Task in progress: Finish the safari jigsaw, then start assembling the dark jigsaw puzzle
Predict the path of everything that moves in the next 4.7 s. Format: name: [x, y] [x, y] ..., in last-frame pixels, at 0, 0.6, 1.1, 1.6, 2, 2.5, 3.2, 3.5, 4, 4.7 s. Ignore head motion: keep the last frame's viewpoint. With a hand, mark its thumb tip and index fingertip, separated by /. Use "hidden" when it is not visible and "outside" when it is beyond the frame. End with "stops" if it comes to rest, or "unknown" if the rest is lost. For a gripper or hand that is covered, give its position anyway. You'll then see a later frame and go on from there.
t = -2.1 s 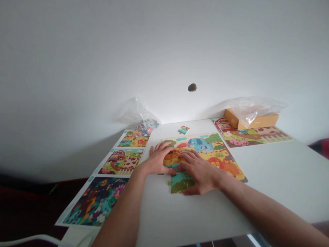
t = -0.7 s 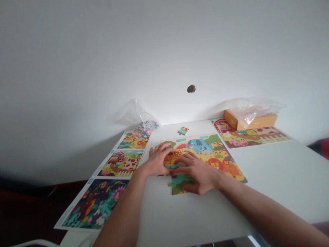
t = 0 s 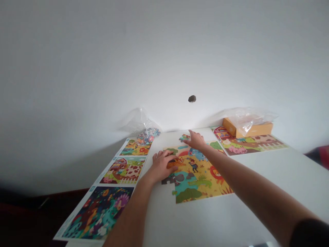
teal corner jigsaw piece: [185, 138] [179, 149] [180, 154] [168, 195] [167, 199] stops
left hand: [177, 167]/[178, 159] [176, 155]/[177, 157] [175, 154]/[176, 149] [166, 149]/[168, 148] [169, 153]/[172, 151] [169, 154]/[172, 152] [170, 155]/[173, 153] [170, 155]/[173, 153] [170, 156]/[173, 153] [171, 159]/[175, 155]
right hand: [184, 141]/[188, 133] [182, 152]/[184, 153] [183, 163]/[181, 148] [171, 203]/[173, 179] [172, 210]/[172, 185] [172, 209]/[172, 186] [171, 211]/[172, 187] [171, 212]/[172, 187] [172, 210]/[172, 187] [174, 207]/[172, 187]

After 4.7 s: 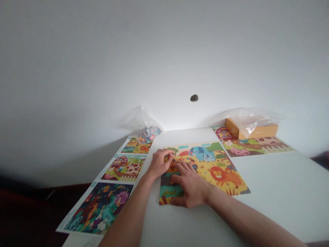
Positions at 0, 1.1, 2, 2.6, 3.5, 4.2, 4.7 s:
safari jigsaw puzzle: [200, 168] [200, 168] [201, 180] [201, 190] [201, 189] [199, 192] [220, 194]
teal corner jigsaw piece: [166, 198] [166, 198] [165, 212] [164, 222] [164, 222] [160, 225] [188, 231]
left hand: [171, 158]/[175, 154] [167, 162]/[177, 157] [155, 153]/[160, 146] [156, 152]/[160, 146] [176, 164]/[182, 161] [177, 167]/[183, 164] [178, 168]/[184, 165]
right hand: [172, 206]/[171, 186] [173, 194]/[168, 188] unknown

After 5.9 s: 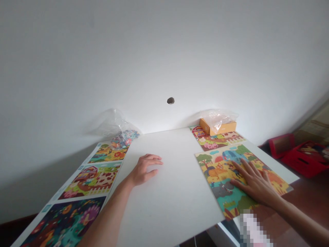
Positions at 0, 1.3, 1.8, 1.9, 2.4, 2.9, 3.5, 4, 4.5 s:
safari jigsaw puzzle: [238, 175] [247, 173] [247, 172] stops
teal corner jigsaw piece: [231, 211] [246, 206] [247, 205] [247, 205] [248, 204] [249, 204] hidden hidden hidden
clear plastic bag: [118, 127] [118, 127] [118, 127] [118, 127] [118, 127] [118, 127] [118, 127] [119, 130] [135, 133]
pile of dark jigsaw pieces: [125, 138] [125, 138] [125, 138] [125, 138] [125, 138] [125, 138] [125, 138] [125, 140] [143, 141]
left hand: [157, 171]/[163, 165] [157, 172]/[163, 166] [158, 172]/[163, 166] [158, 172]/[164, 166] [159, 171]/[164, 166] [159, 171]/[164, 166] [139, 156]/[140, 156] [135, 161]/[127, 159] [136, 159]/[127, 155]
right hand: [234, 180]/[233, 162] [245, 174]/[244, 158] unknown

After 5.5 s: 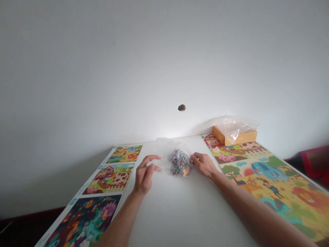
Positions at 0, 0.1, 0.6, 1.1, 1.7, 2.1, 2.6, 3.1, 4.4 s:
clear plastic bag: [173, 157] [173, 159] [176, 163] [171, 171] [168, 180] [169, 180] [170, 181] [170, 179] [178, 174]
pile of dark jigsaw pieces: [179, 163] [179, 163] [182, 162] [178, 169] [177, 175] [178, 177] [175, 176] [172, 179] [175, 182]
left hand: [155, 164]/[161, 173] [158, 164]/[162, 172] [170, 175]/[168, 157] [174, 187]/[171, 157] [180, 190]/[180, 166] unknown
right hand: [192, 155]/[194, 163] [190, 157]/[192, 163] [195, 153]/[195, 155] [190, 159]/[186, 161] [186, 165]/[182, 166] [186, 163]/[184, 163] [187, 162]/[184, 163] [185, 161]/[185, 159] [196, 150]/[195, 155]

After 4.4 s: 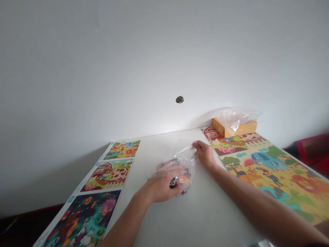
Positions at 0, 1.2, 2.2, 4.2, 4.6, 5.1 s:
clear plastic bag: [177, 168] [185, 163] [185, 160] [262, 154] stops
pile of dark jigsaw pieces: [174, 176] [173, 181] [172, 186] [169, 180] stops
left hand: [182, 187]/[188, 172] [182, 194]/[186, 168] [182, 200]/[194, 174] [177, 182]/[183, 169] stops
right hand: [195, 143]/[194, 149] [201, 139]/[199, 143] [203, 139]/[200, 142] unknown

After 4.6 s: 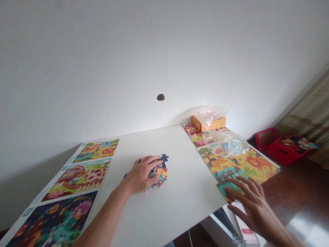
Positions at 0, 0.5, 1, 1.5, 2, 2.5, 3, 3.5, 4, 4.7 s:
left hand: [158, 173]/[164, 163] [158, 174]/[164, 163] [158, 173]/[164, 163] [158, 173]/[164, 164] [158, 173]/[164, 163] [158, 173]/[164, 164] [159, 173]/[164, 164] [159, 173]/[164, 164] [159, 173]/[164, 163] [148, 162]/[152, 148]
right hand: [232, 204]/[226, 191] [233, 203]/[228, 190] [247, 201]/[246, 190] [243, 201]/[238, 191] [246, 201]/[239, 193] [249, 201]/[242, 193] [248, 201]/[242, 194] [243, 201]/[237, 186] [223, 201]/[217, 183] [149, 157]/[144, 156]

